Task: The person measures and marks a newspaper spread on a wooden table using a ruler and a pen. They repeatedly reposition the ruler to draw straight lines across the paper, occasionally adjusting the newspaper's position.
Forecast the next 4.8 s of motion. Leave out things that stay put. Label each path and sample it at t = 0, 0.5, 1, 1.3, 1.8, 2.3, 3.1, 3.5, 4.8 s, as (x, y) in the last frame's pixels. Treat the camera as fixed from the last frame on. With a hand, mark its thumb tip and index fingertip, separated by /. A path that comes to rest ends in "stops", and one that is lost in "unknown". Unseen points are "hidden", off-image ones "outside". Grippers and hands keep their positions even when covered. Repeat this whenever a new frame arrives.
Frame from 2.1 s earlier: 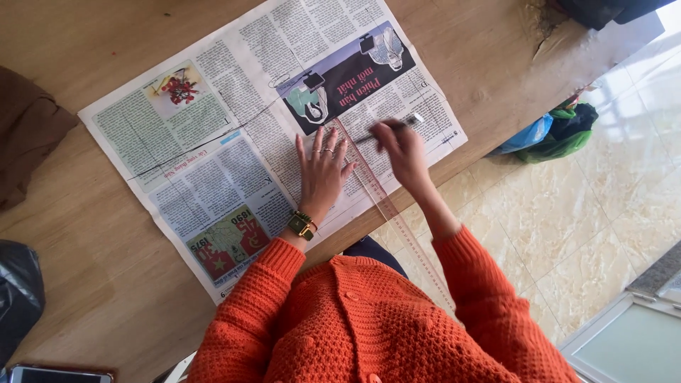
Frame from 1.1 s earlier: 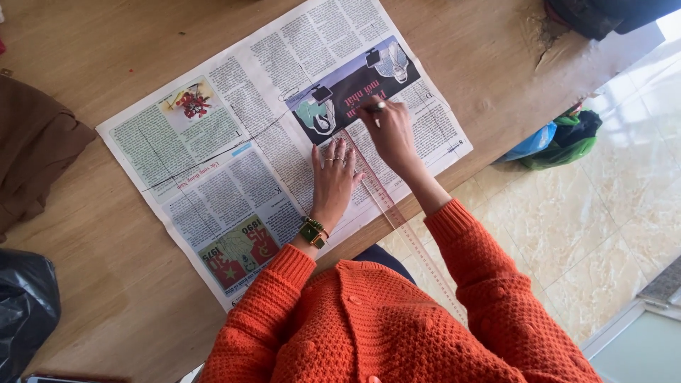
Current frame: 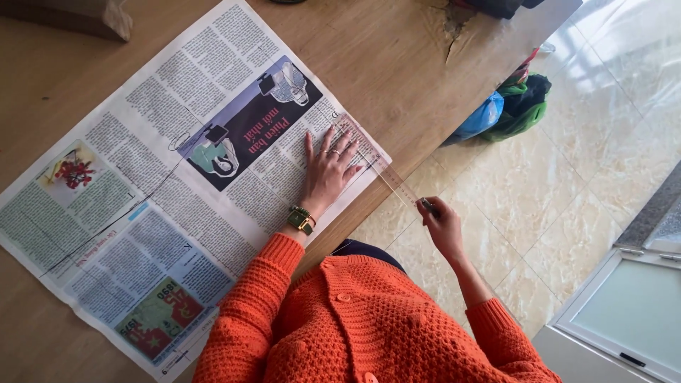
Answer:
clear ruler with red markings: (419, 211) (424, 204) (423, 203) (423, 203) (424, 201) (422, 203) (419, 199) (418, 200) (272, 202)
black pen: (430, 207) (423, 195) (423, 194) (424, 193) (425, 194) (445, 154) (365, 98) (395, 120) (345, 161)
left hand: (361, 164)/(357, 143) (363, 168)/(360, 149) (364, 169)/(363, 149) (364, 169)/(363, 149) (365, 169)/(364, 149) (363, 167)/(363, 149) (361, 164)/(364, 145) (363, 164)/(363, 147) (249, 232)/(232, 219)
right hand: (416, 205)/(417, 203) (409, 194)/(408, 194) (412, 194)/(412, 194) (412, 194)/(412, 194) (413, 194)/(413, 193) (439, 152)/(432, 149) (348, 109)/(351, 107) (390, 119)/(388, 119) (339, 174)/(333, 150)

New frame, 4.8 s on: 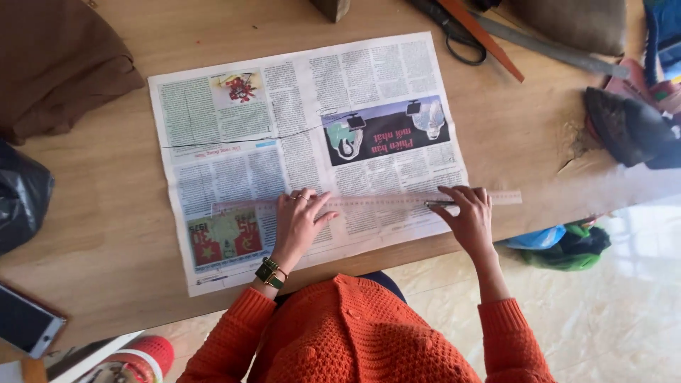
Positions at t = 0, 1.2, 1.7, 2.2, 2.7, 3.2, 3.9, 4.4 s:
clear ruler with red markings: (367, 200) (377, 164) (377, 162) (375, 161) (374, 162) (377, 160) (377, 159) (362, 147)
black pen: (445, 203) (475, 135) (475, 137) (476, 136) (493, 124) (383, 139) (499, 102) (451, 120)
left hand: (336, 214)/(329, 195) (369, 186)/(367, 168) (372, 186)/(367, 166) (372, 184)/(366, 166) (380, 183)/(365, 168) (405, 188)/(386, 167) (408, 186)/(391, 156) (398, 191)/(369, 161)
right hand: (432, 210)/(440, 189) (459, 142)/(474, 116) (461, 144)/(474, 118) (460, 142)/(476, 117) (487, 117)/(473, 107) (368, 148)/(367, 146) (481, 102)/(481, 107) (431, 138)/(437, 114)

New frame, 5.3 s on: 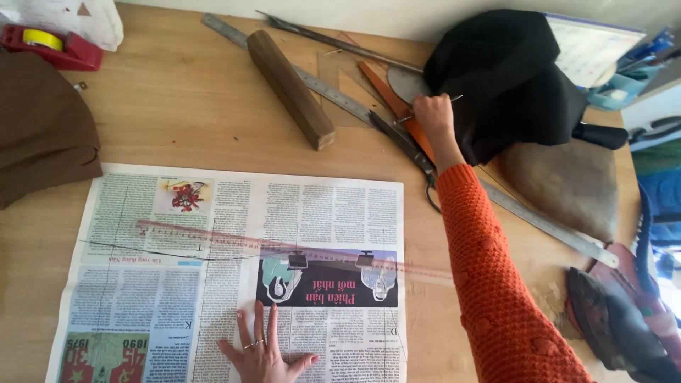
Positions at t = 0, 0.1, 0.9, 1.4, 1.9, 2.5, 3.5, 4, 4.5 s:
clear ruler with red markings: (298, 251) (298, 251) (287, 254) (295, 237) (303, 214) (306, 210) stops
black pen: (429, 109) (426, 107) (420, 244) outside (427, 257) (441, 334) (438, 294) (436, 296) (436, 300)
grey French curve template: (410, 85) (410, 84) (398, 198) (368, 340) (365, 341) (368, 326) (360, 280) stops
left hand: (320, 358)/(270, 304) (319, 358)/(268, 304) (307, 307)/(288, 274) (287, 286)/(284, 265) outside/(327, 350) (330, 363)/(323, 323) (333, 342)/(326, 304) (333, 338)/(321, 300) (334, 340)/(316, 299)
right hand: (422, 103)/(422, 110) (420, 101)/(420, 110) (401, 226)/(406, 235) (342, 382)/outside (425, 258)/(428, 235) (415, 349)/(429, 309) (414, 284)/(429, 265) (415, 285)/(429, 268) (410, 290)/(424, 270)

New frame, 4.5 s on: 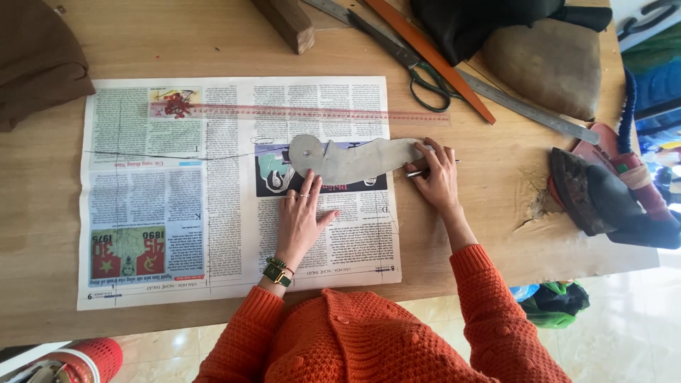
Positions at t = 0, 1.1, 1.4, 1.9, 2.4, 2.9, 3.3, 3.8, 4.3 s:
black pen: (429, 169) (355, 222) (297, 211) (304, 203) (395, 190) (292, 190) (376, 180) (411, 138) (431, 89)
grey French curve template: (359, 160) (361, 161) (358, 163) (358, 161) (357, 159) (357, 158) (359, 159) (348, 160) (383, 88)
left hand: (339, 212)/(319, 179) (320, 176)/(336, 161) (319, 180)/(346, 163) (320, 179)/(350, 162) (319, 179)/(349, 162) (317, 178)/(348, 162) (324, 174)/(349, 162) (321, 256)/(332, 241) (330, 250)/(334, 235)
right hand: (404, 165)/(416, 144) (349, 212)/(345, 211) (285, 201)/(286, 187) (291, 195)/(293, 191) (384, 182)/(383, 179) (282, 180)/(284, 178) (377, 184)/(372, 166) (377, 170)/(385, 125) (414, 98)/(422, 99)

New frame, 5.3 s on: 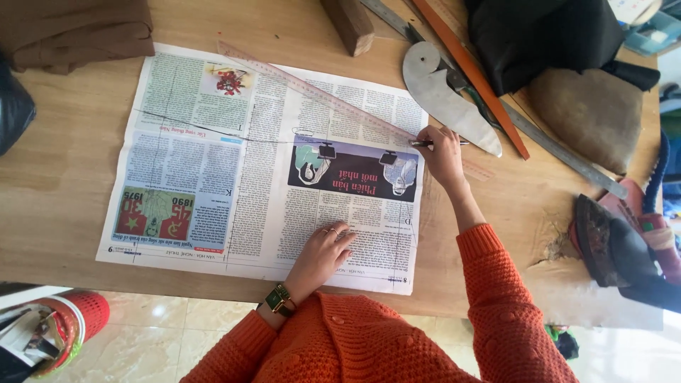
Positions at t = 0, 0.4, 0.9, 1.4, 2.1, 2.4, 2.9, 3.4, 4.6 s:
clear ruler with red markings: (356, 114) (340, 202) (309, 253) (288, 231) (314, 255) (348, 266) (391, 321) (386, 320) (383, 317)
black pen: (434, 143) (441, 244) (426, 286) (425, 293) (417, 290) (403, 293) (396, 351) (388, 347) (386, 339)
left hand: (348, 252)/(355, 237) (327, 221)/(322, 199) (260, 238)/(271, 234) (245, 241)/(245, 235) (268, 239)/(274, 234) (304, 240)/(311, 237) (372, 251)/(383, 223) (388, 247)/(393, 220) (385, 244)/(392, 219)
right hand: (414, 147)/(420, 139) (424, 229)/(432, 238) (398, 270)/(405, 274) (416, 268)/(415, 265) (396, 270)/(401, 263) (381, 278)/(383, 273) (390, 335)/(383, 340) (381, 331)/(379, 329) (379, 322)/(383, 316)

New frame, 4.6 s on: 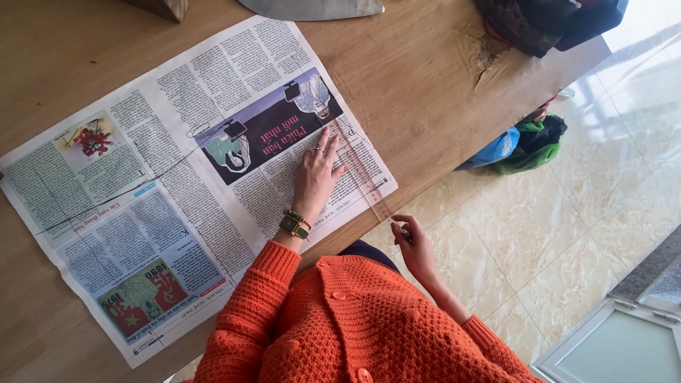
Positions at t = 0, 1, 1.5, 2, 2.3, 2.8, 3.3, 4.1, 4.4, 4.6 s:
black pen: (406, 234) (409, 235) (408, 237) (409, 235) (417, 217) (384, 125) (421, 163) (405, 232) (406, 231) (409, 188)
right hand: (392, 227)/(392, 220) (393, 227)/(395, 220) (393, 228)/(393, 222) (394, 227)/(395, 221) (405, 212)/(405, 205) (386, 110)/(365, 111) (424, 152)/(410, 144) (387, 229)/(392, 229) (388, 228)/(391, 224) (403, 184)/(396, 163)

